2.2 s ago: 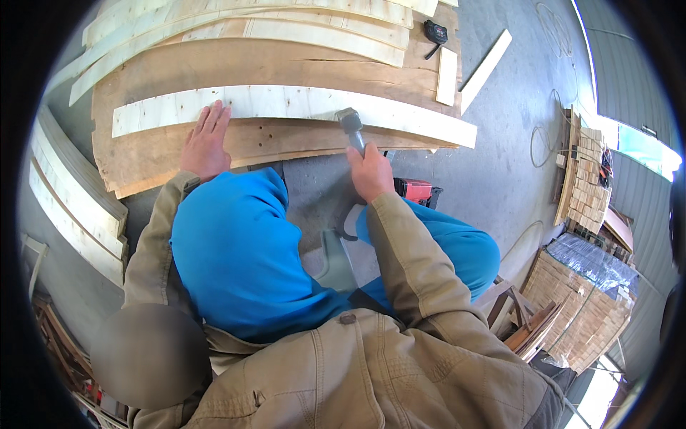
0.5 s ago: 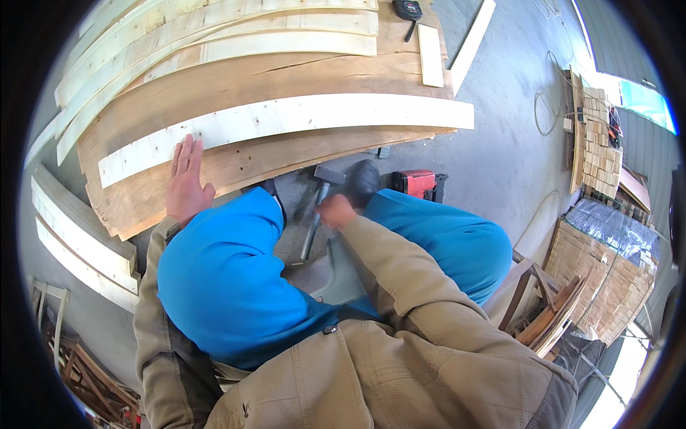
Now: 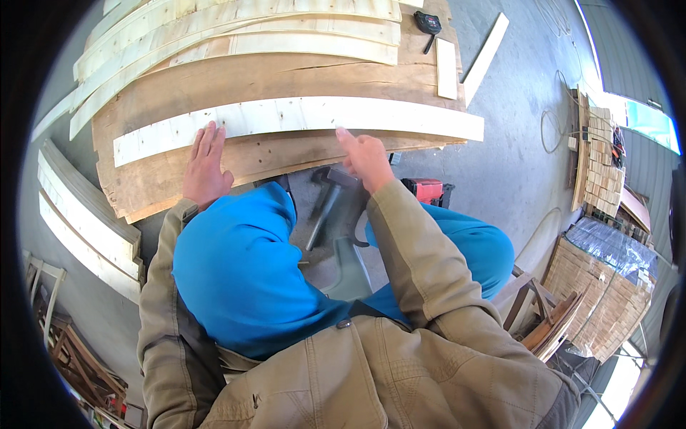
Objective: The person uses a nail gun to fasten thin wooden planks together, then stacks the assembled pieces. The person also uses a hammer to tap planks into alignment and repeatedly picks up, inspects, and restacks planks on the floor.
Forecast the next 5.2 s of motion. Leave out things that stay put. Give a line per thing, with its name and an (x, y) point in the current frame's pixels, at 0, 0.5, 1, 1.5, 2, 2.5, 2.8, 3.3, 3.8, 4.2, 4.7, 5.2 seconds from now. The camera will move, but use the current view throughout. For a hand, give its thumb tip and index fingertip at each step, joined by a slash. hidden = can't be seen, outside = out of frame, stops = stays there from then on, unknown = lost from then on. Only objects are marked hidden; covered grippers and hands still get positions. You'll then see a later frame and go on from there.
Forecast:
long bundle of nailed pale planks: (295, 115) (295, 115) (295, 115) (295, 115) (292, 117) (264, 106) (229, 169) (278, 231) (278, 235) (279, 267) (296, 263) (266, 260)
left hand: (222, 171)/(223, 128) (224, 172)/(224, 129) (228, 160)/(223, 123) (253, 134)/(257, 96) (250, 135)/(252, 109) (158, 184)/(133, 163) (140, 277)/(99, 298) (193, 307)/(156, 315) (213, 324)/(167, 313) (205, 328)/(178, 331) (201, 326)/(177, 328) (145, 329)/(135, 327)
right hand: (340, 132)/(349, 156) (336, 119)/(332, 132) (363, 152)/(363, 156) (412, 139)/(420, 92) (424, 128)/(418, 102) (500, 126)/(502, 71) unknown

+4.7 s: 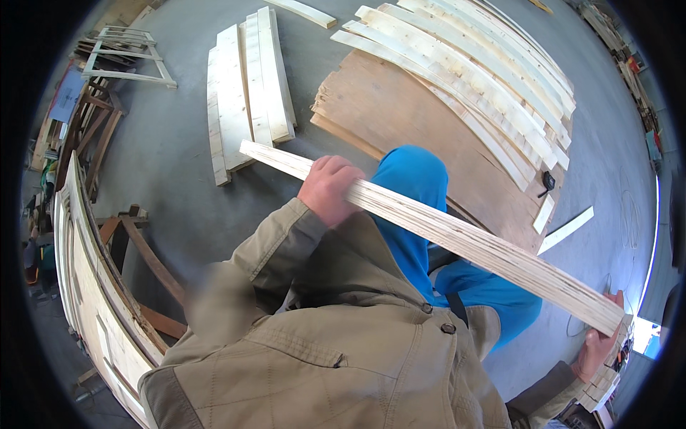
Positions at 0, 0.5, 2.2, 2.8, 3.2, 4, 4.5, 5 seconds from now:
long bundle of nailed pale planks: (442, 228) (433, 210) (377, 259) (400, 264) (379, 280) (348, 275) (370, 155) (372, 64)
left hand: (360, 199)/(363, 177) (314, 155)/(325, 142) (310, 156)/(307, 148) (280, 163)/(280, 162) (276, 161)/(276, 161) (268, 156)/(269, 160) (249, 115)/(283, 103) (243, 72)/(277, 53)
right hand: (595, 334)/(615, 296) (570, 316)/(594, 290) (407, 341)/(537, 310) (425, 316)/(522, 299) (405, 329)/(503, 320) (441, 296)/(536, 228) (546, 274)/(585, 161) unknown

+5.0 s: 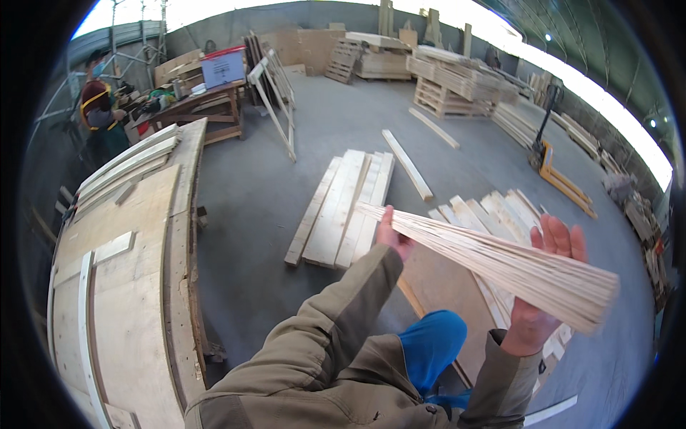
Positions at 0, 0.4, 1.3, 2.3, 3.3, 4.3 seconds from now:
long bundle of nailed pale planks: (472, 251) (574, 203) (354, 267) (358, 272) (594, 239) (418, 221)
left hand: (386, 208)/(408, 210) (480, 214)/(496, 231) (293, 253)/(329, 226) (317, 265)/(333, 243) (458, 294)/(500, 312) (343, 191)/(388, 172)

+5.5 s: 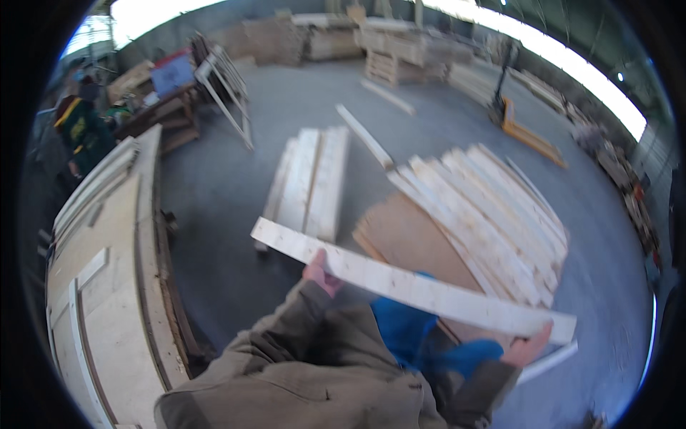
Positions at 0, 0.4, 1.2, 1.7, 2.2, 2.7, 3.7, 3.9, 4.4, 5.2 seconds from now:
long bundle of nailed pale planks: (407, 287) (406, 290) (390, 284) (399, 292) (407, 290) (455, 266) (301, 186) (281, 203) (266, 194) (276, 186)
left hand: (323, 251)/(333, 253) (332, 263)/(339, 265) (336, 270)/(342, 275) (297, 275)/(313, 226) (275, 261)/(289, 244) (321, 326)/(323, 299) (293, 268)/(283, 265) (279, 281)/(270, 279) (263, 259)/(252, 258) (269, 227)/(254, 225)
right hand: (528, 326)/(551, 322) (549, 328)/(542, 321) (473, 320)/(464, 314) (475, 320)/(466, 315) (478, 322)/(472, 316) (556, 240)/(548, 232) (503, 323)/(505, 322) (501, 320)/(503, 317) (489, 301)/(491, 301) (465, 291)/(470, 291)

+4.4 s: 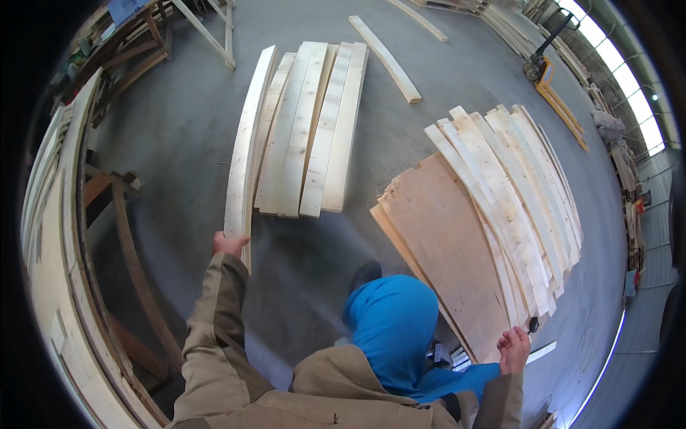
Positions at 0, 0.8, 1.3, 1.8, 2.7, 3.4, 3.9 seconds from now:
long bundle of nailed pale planks: (243, 148) (258, 126) (261, 134) (263, 127) stops
left hand: (244, 239)/(230, 234) (250, 183)/(230, 180) (256, 213)/(236, 205) (314, 319)/(305, 314) (459, 254)/(453, 236) (425, 347)/(429, 336) (421, 345)/(422, 335)
right hand: (515, 330)/(515, 327) (494, 308)/(496, 306) (484, 317)/(489, 313) (462, 328)/(466, 322) (439, 334)/(445, 325) (416, 323)/(421, 317) (414, 320)/(415, 314)

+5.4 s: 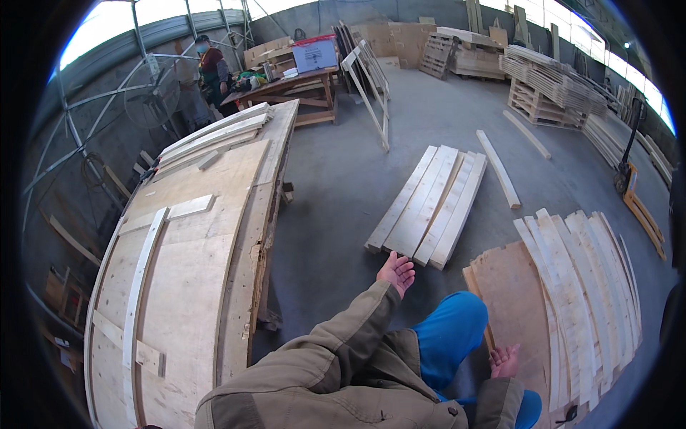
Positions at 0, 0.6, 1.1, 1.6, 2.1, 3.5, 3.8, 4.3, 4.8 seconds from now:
left hand: (392, 251)/(406, 259) (393, 261)/(402, 269) (392, 272)/(394, 280) (382, 287)/(380, 289) (387, 287)/(384, 283) (484, 367)/(481, 361) (490, 355)/(483, 357) (495, 334)/(498, 345) (502, 327)/(514, 340)
right hand: (519, 346)/(507, 346) (511, 346)/(502, 349) (489, 356)/(494, 349) (471, 361)/(480, 354) (470, 360)/(479, 353) (478, 366)/(483, 361) (522, 347)/(529, 342) (487, 342)/(497, 330) (501, 345)/(505, 337)

